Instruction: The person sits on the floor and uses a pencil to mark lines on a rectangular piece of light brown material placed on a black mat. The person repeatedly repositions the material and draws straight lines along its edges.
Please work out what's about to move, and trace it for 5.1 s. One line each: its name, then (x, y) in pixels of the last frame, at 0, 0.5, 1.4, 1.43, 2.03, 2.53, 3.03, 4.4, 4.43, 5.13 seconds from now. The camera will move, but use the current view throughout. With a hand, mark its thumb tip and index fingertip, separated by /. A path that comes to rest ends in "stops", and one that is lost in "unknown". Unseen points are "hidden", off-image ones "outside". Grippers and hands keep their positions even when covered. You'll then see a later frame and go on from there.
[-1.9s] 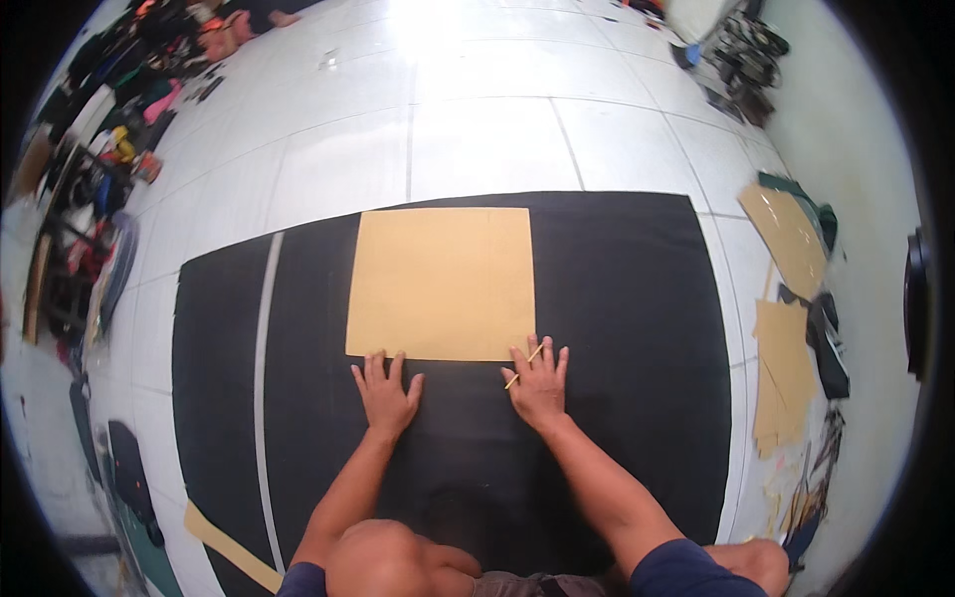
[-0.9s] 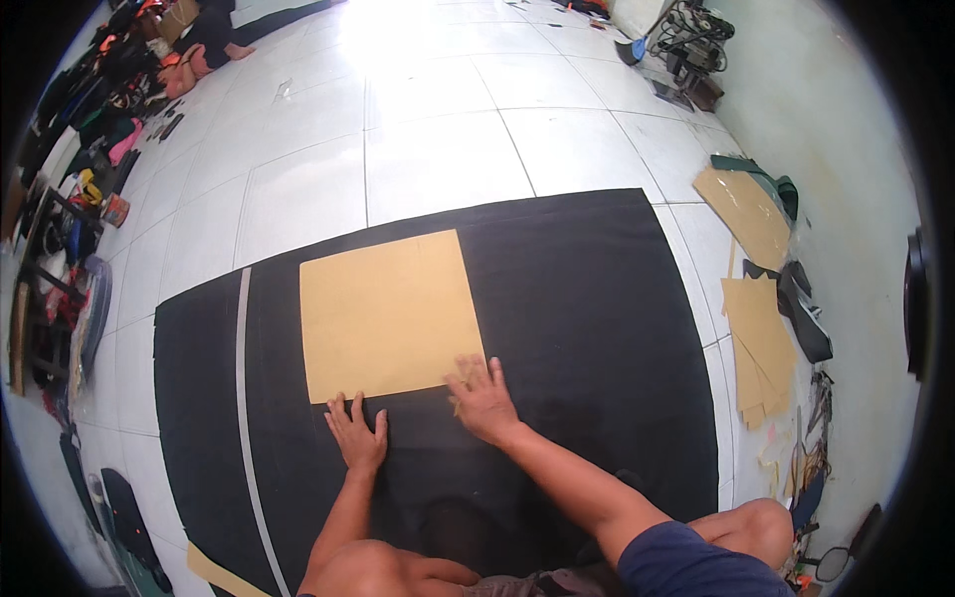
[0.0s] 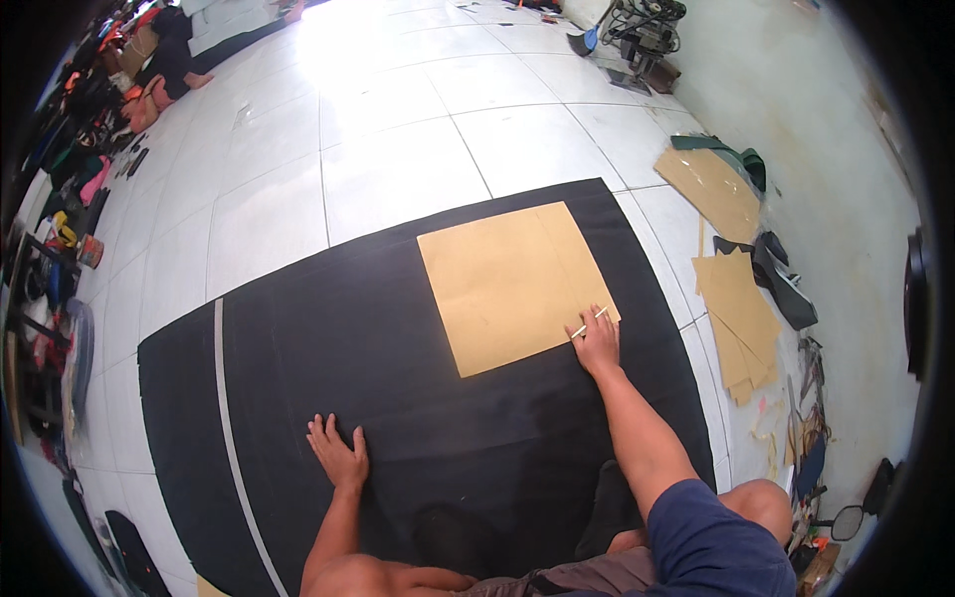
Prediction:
large light brown rectangular sheet: (515, 285) (514, 285) (427, 368) (424, 369) (377, 377) (373, 383) (395, 365) (355, 351) stops
yellow pencil: (588, 322) (586, 323) (519, 372) (514, 372) (468, 434) (493, 419) (510, 397) (450, 407) stops
left hand: (356, 431)/(328, 416) (350, 433)/(324, 419) (391, 456)/(368, 427) (395, 459)/(373, 429) (429, 450)/(392, 440) (401, 453)/(369, 442) (462, 535)/(444, 525) (310, 416)/(296, 399) stops
right hand: (567, 328)/(582, 314) (565, 328)/(580, 313) (503, 386)/(508, 363) (500, 385)/(504, 362) (462, 448)/(455, 430) (486, 433)/(475, 418) (504, 418)/(490, 401) (444, 420)/(433, 400) stops

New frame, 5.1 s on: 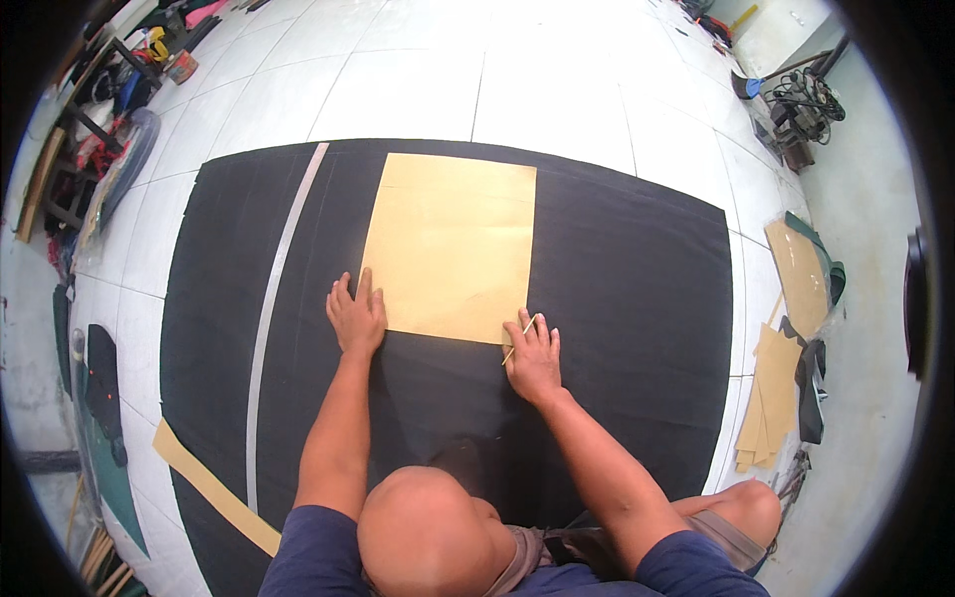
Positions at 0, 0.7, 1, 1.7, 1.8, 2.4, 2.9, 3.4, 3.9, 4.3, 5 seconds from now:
yellow pencil: (519, 339) (534, 346) (531, 352) (528, 352) (527, 351) (528, 352) (527, 351) (527, 349) (489, 325) stops
right hand: (509, 351)/(509, 324) (515, 357)/(523, 331) (513, 360)/(520, 335) (510, 359)/(518, 335) (510, 358)/(518, 335) (511, 359)/(519, 334) (510, 358)/(518, 334) (507, 356)/(514, 330) (474, 336)/(479, 308) stops

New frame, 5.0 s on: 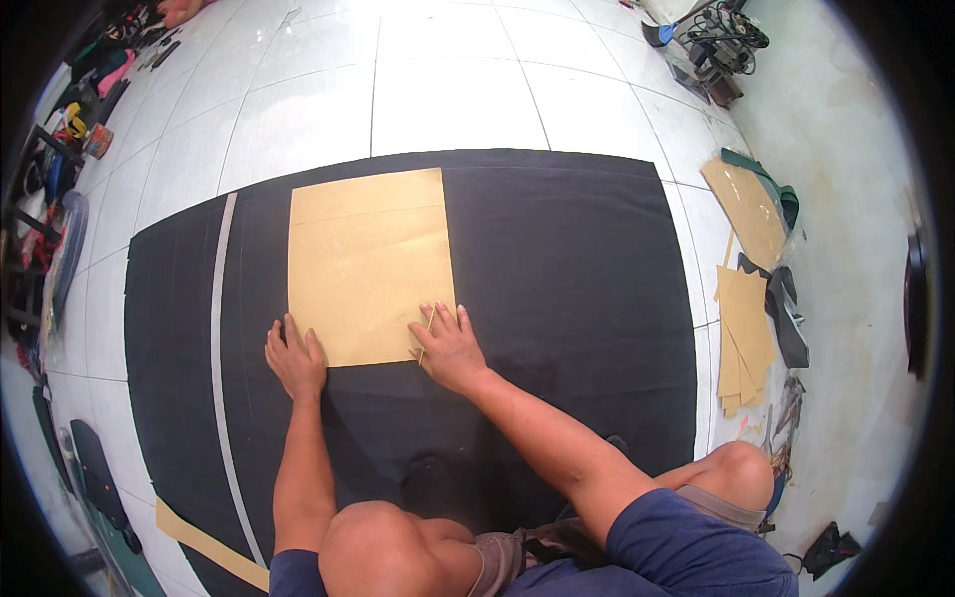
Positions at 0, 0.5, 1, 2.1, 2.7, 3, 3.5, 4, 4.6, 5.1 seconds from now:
large light brown rectangular sheet: (370, 264) (458, 225) (422, 231) (386, 252) (387, 254) (386, 256) (384, 254) (386, 259) (492, 289) (546, 258)
yellow pencil: (427, 336) (473, 307) (450, 292) (401, 329) (501, 247) (508, 196) (488, 177) (504, 192) (500, 330) (568, 285)
right hand: (414, 351)/(413, 322) (442, 317)/(462, 294) (428, 304)/(435, 276) (388, 343)/(387, 312) (484, 232)/(482, 228) (494, 190)/(492, 190) (474, 170)/(475, 170) (492, 186)/(490, 189) (475, 333)/(497, 320) (542, 299)/(561, 289)

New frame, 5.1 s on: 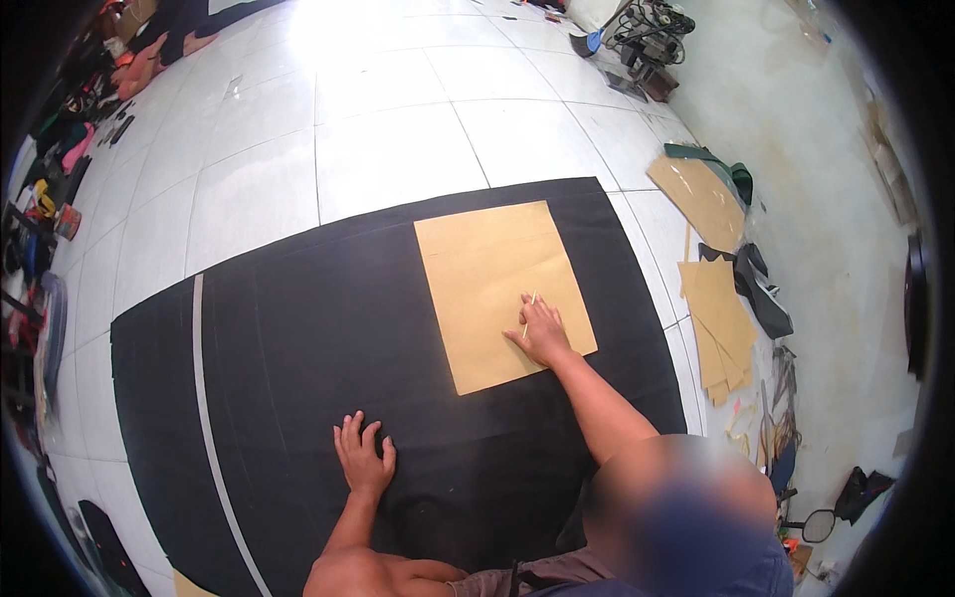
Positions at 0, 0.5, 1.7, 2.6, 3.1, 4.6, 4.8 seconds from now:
large light brown rectangular sheet: (503, 294) (498, 292) (449, 373) (430, 370) (426, 366) (319, 315) (346, 335)
yellow pencil: (528, 316) (520, 316) (568, 325) (562, 353) (555, 365) (543, 353) hidden
left hand: (385, 442)/(375, 426) (381, 444)/(372, 428) (393, 434)/(352, 423) (398, 434)/(372, 427) (401, 438)/(371, 428) (323, 403)/(329, 383) (360, 409)/(360, 389)
right hand: (505, 334)/(523, 321) (499, 333)/(516, 322) (557, 318)/(567, 328) (559, 313)/(548, 329) (552, 305)/(535, 329) (522, 318)/(523, 331) (495, 350)/(500, 360)

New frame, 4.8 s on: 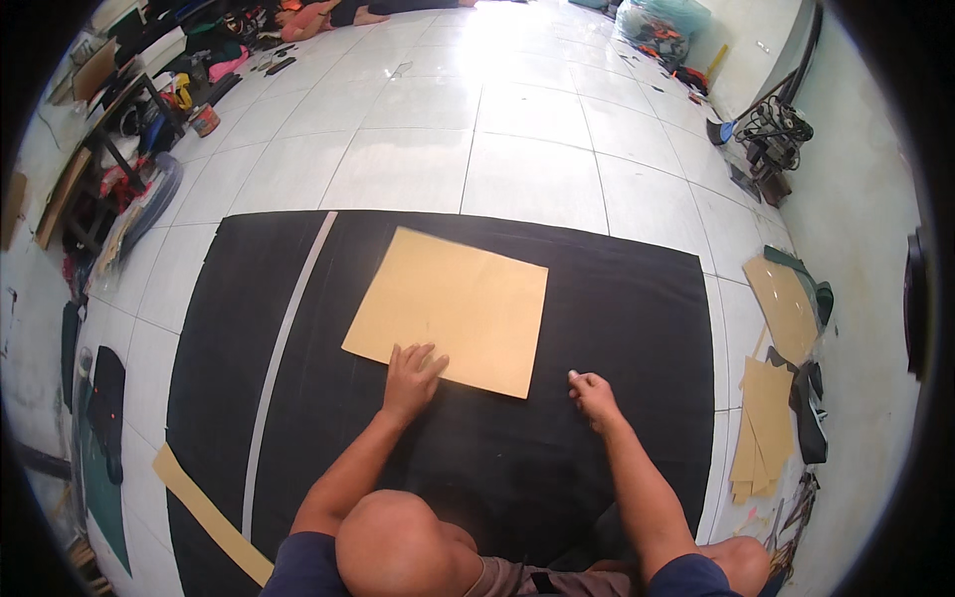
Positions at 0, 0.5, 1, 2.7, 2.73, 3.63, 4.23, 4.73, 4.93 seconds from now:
yellow pencil: hidden hidden hidden (577, 290) (575, 289) (541, 275) stops
left hand: (435, 377)/(444, 359) (414, 371)/(394, 343) (408, 352)/(389, 329) (374, 264)/(376, 248) (374, 264)/(377, 247) (374, 266)/(376, 244) (384, 259)/(382, 242) (378, 261)/(377, 243) (376, 260)/(375, 242)
right hand: (570, 373)/(570, 385) (505, 416)/(517, 390) (517, 387)/(526, 363) (531, 279)/(538, 265) (531, 278)/(538, 265) (532, 273)/(539, 259) (535, 275)/(542, 258) (530, 275)/(538, 259) (528, 276)/(536, 260)

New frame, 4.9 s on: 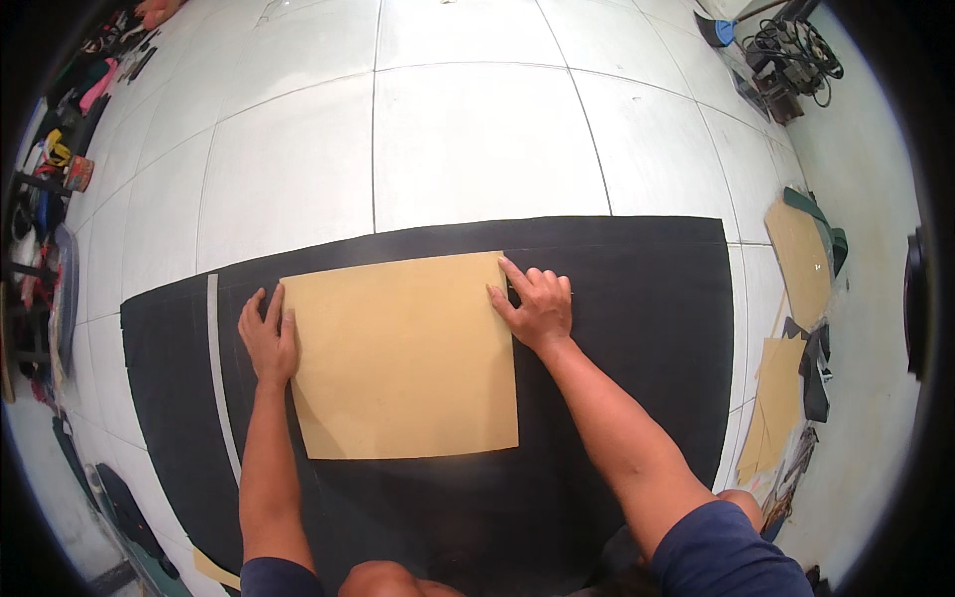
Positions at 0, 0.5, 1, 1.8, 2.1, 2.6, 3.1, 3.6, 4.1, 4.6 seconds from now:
yellow pencil: (510, 288) (510, 289) (511, 289) hidden hidden hidden (517, 274) (521, 264) (525, 253) (311, 292)
left hand: (286, 315)/(277, 289) (284, 315)/(275, 290) (286, 318)/(275, 292) (297, 308)/(286, 281) (297, 302)/(286, 276) (299, 419)/(288, 407) (365, 451)/(340, 441) (380, 443)/(350, 436) stops
right hand: (493, 290)/(502, 262) (491, 291)/(500, 263) (491, 291)/(500, 261) (504, 281)/(514, 251) (507, 274)/(514, 245) (491, 278)/(503, 246) (495, 282)/(506, 252) (510, 268)/(519, 237) (502, 256)/(513, 232) (305, 302)/(303, 269)

